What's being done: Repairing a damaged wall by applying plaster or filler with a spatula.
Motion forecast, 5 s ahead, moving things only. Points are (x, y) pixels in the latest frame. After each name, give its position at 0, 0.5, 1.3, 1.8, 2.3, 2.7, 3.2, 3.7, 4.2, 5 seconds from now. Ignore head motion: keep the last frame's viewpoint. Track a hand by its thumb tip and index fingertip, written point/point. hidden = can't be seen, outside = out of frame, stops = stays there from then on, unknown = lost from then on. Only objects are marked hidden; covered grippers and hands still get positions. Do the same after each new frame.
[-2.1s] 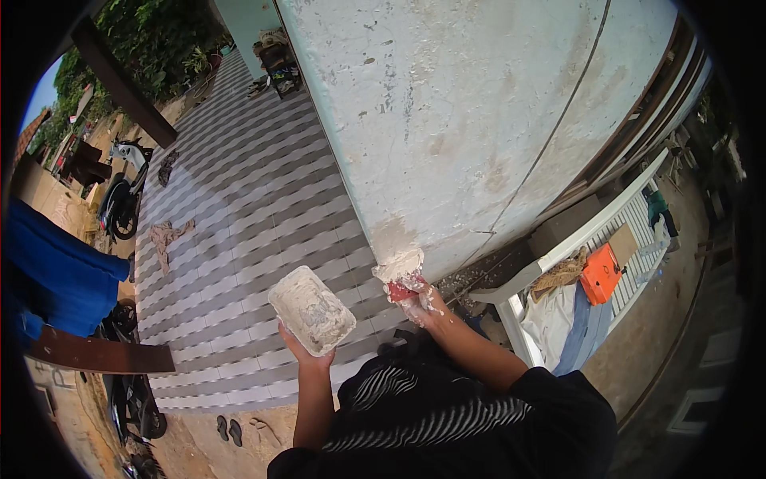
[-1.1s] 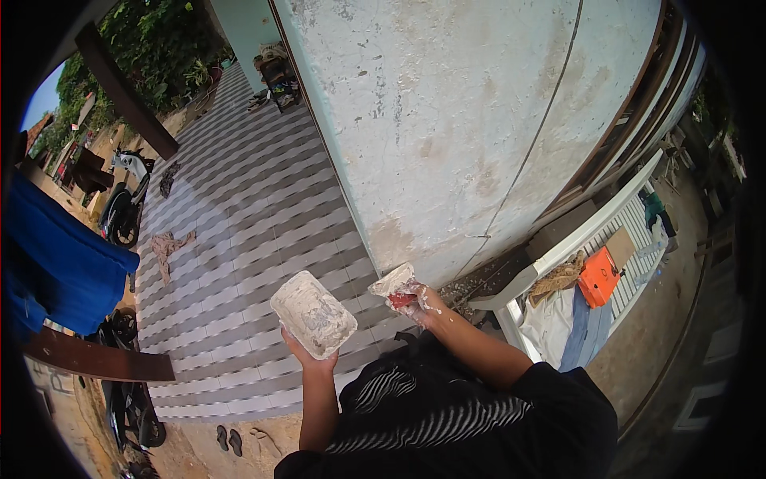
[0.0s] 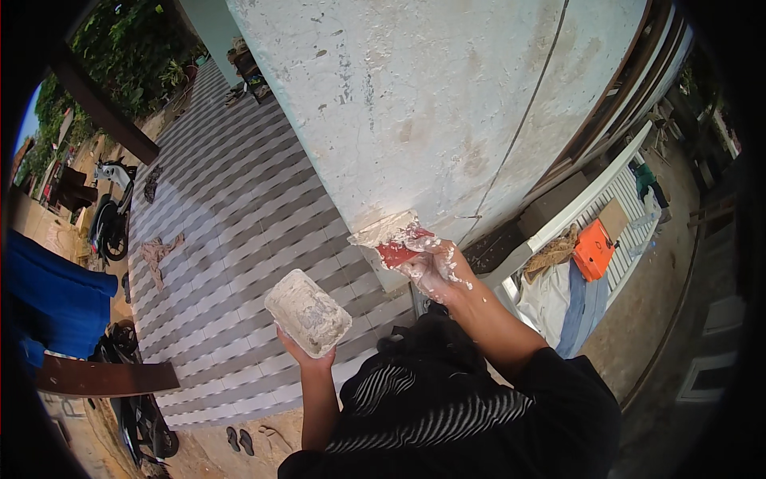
red plaster spatula: (390, 238) (436, 236) (382, 256) (394, 257) (386, 258) (418, 270) (385, 266) (406, 234) (381, 264) (401, 285)
right hand: (417, 239)/(404, 228) (437, 261)/(433, 247) (386, 292)/(377, 279) (406, 297)/(389, 278) (391, 286)/(384, 281) (417, 270)/(413, 262) (394, 262)/(388, 256) (427, 238)/(414, 228) (388, 252)/(379, 250) (412, 272)/(401, 271)

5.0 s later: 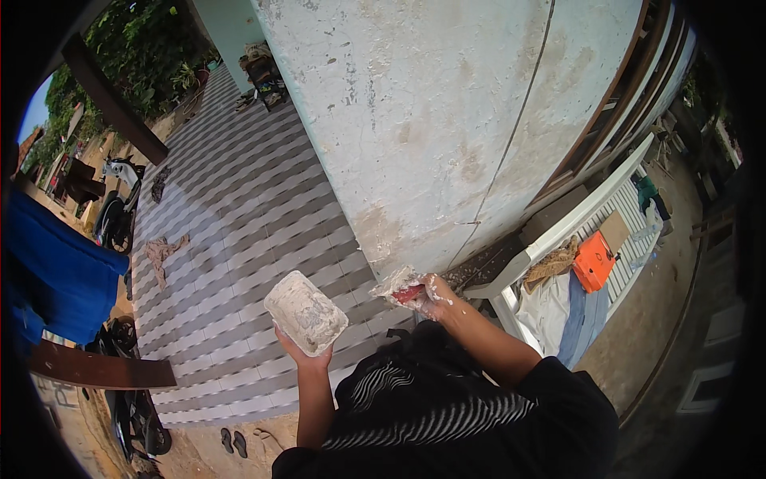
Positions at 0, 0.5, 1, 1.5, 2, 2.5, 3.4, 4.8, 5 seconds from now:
red plaster spatula: (401, 287) (391, 257) (413, 249) (375, 257) (409, 246) (398, 275) (333, 295) (348, 294) (347, 303)
left hand: (275, 322)/(294, 297) (272, 325)/(289, 300) (279, 321)/(299, 296) (276, 323)/(295, 298) (278, 320)/(298, 296) (278, 320)/(297, 295) (278, 319)/(297, 287) (291, 352)/(282, 310) (294, 350)/(284, 310)
right hand: (412, 275)/(401, 274) (401, 255)/(392, 250) (431, 251)/(419, 243) (389, 252)/(375, 248) (435, 246)/(420, 237) (412, 274)/(408, 266) (360, 308)/(349, 292) (360, 288)/(355, 282) (358, 294)/(352, 291)

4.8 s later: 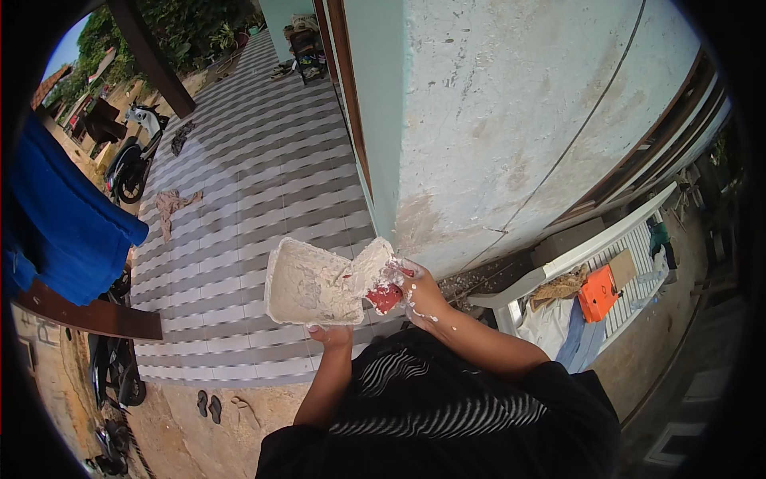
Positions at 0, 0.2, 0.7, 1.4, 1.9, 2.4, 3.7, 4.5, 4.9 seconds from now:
red plaster spatula: (373, 275) (371, 284) (432, 273) (432, 257) (433, 248) (436, 259) (431, 244) (430, 265) (445, 228)
left hand: (306, 325)/(300, 281) (309, 324)/(302, 280) (290, 307)/(290, 275) (285, 306)/(288, 278) unknown
right hand: (388, 272)/(382, 265) (385, 277)/(377, 273) (444, 281)/(434, 272) (443, 263)/(434, 259) (445, 249)/(429, 244) (451, 259)/(437, 255) (443, 248)/(432, 243) (438, 266)/(433, 260) (462, 237)/(449, 229)

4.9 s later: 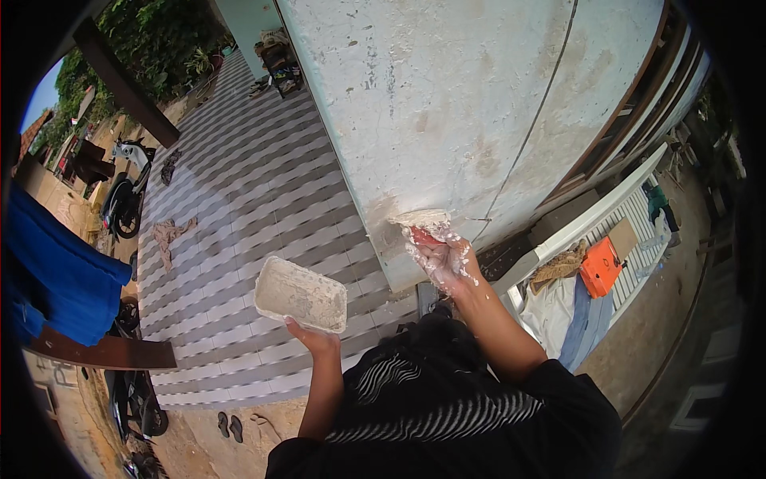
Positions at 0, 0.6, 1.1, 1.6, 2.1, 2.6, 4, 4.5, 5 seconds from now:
red plaster spatula: (421, 225) (396, 266) (408, 273) (406, 257) (376, 290) (376, 273) (409, 269) (405, 252) (395, 262)
right hand: (439, 232)/(426, 225) (400, 264)/(395, 262) (414, 271)/(407, 267) (417, 257)/(404, 253) (381, 287)/(374, 286) (384, 283)/(378, 280) (419, 263)/(410, 261) (422, 252)/(408, 250) (404, 254)/(393, 253)

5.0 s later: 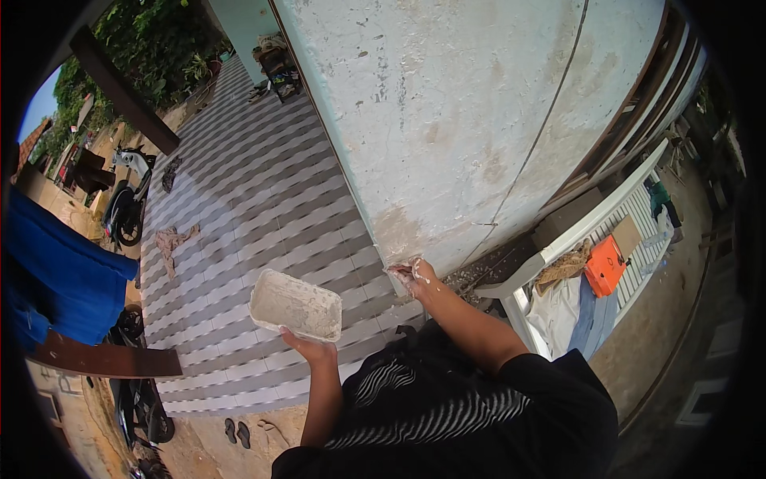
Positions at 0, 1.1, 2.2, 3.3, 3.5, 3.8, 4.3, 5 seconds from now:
red plaster spatula: (401, 268) (420, 257) (430, 231) (441, 242) (426, 270) (431, 240) (423, 244) (454, 227)
right hand: (409, 260)/(399, 260) (432, 263)/(423, 253) (444, 243)/(438, 225) (456, 245)/(446, 236) (438, 261)/(430, 258) (447, 243)/(437, 238) (440, 244)/(430, 240) (473, 231)/(460, 225)

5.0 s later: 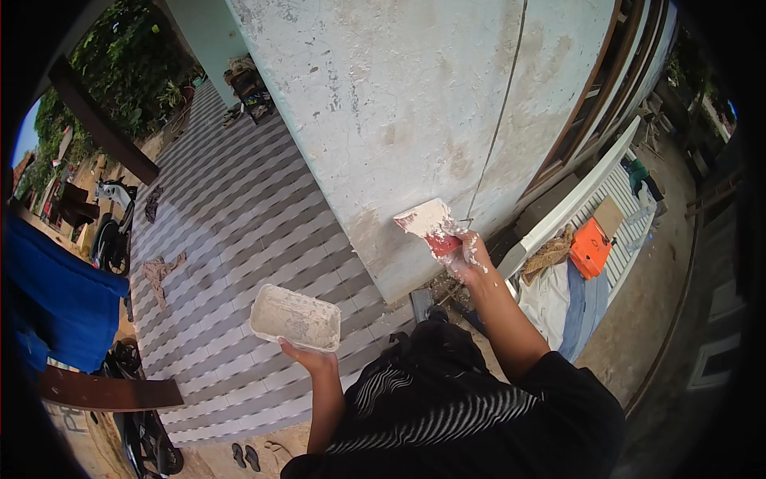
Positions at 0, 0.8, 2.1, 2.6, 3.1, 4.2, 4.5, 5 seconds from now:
plastic tub of plaster: hidden (320, 306) (487, 306) (528, 329) (543, 361) (635, 372) (650, 360) (657, 328)
red plaster spatula: (430, 226) (466, 230) (511, 305) (554, 322) (575, 363) (645, 372) (656, 362) (667, 344)
right hand: (448, 228)/(435, 224) (487, 228)/(476, 221) (515, 313)/(517, 291) (556, 331)/(562, 310) (574, 376)/(575, 365) (642, 381)/(640, 378) (654, 370)/(653, 364) (667, 350)/(663, 351)

